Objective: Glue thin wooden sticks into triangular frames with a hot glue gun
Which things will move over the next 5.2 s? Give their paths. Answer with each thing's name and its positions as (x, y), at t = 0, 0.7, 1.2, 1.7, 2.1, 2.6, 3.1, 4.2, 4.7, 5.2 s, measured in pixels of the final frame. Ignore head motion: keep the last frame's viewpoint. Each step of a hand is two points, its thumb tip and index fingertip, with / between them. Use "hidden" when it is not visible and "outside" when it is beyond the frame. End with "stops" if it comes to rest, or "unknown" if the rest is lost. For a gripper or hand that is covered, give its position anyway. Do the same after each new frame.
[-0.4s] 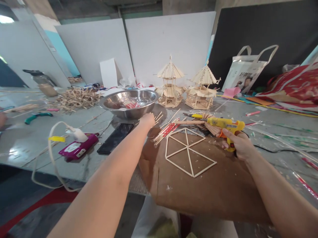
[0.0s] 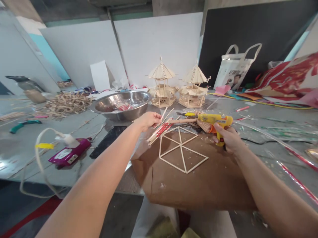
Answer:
yellow hot glue gun: (217, 121) (216, 121) (217, 120) (216, 120) (216, 120) (213, 122) (207, 128) (207, 127) (208, 127) (214, 121)
thin wooden stick: (163, 116) (186, 127) (187, 127) (187, 127) (187, 127) (184, 124) (175, 121) (175, 121) (175, 121) (178, 123)
left hand: (162, 123)/(163, 121) (187, 133)/(186, 136) (187, 133)/(185, 137) (187, 133)/(185, 138) (187, 134)/(185, 137) (185, 130)/(184, 133) (179, 124)/(177, 126) (178, 124)/(176, 126) (178, 124)/(177, 125) (182, 127)/(180, 128)
right hand: (215, 124)/(212, 128) (219, 121)/(212, 126) (221, 121)/(213, 128) (221, 121)/(212, 128) (221, 121)/(213, 128) (217, 124)/(211, 131) (208, 131)/(207, 139) (207, 131)/(208, 139) (208, 130)/(208, 139) (215, 123)/(212, 129)

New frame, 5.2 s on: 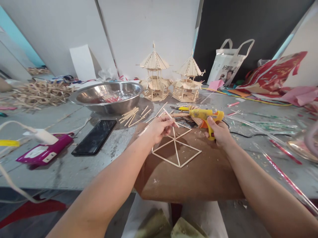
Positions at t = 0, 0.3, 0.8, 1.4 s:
yellow hot glue gun: (208, 116) (215, 121) (208, 117) (206, 114)
thin wooden stick: (171, 118) (175, 121) (184, 128) (200, 126)
left hand: (176, 121)/(173, 123) (179, 124)/(177, 127) (188, 131)/(184, 135) (186, 131)/(187, 133)
right hand: (209, 117)/(205, 123) (217, 114)/(212, 120) (208, 120)/(210, 123) (194, 123)/(203, 129)

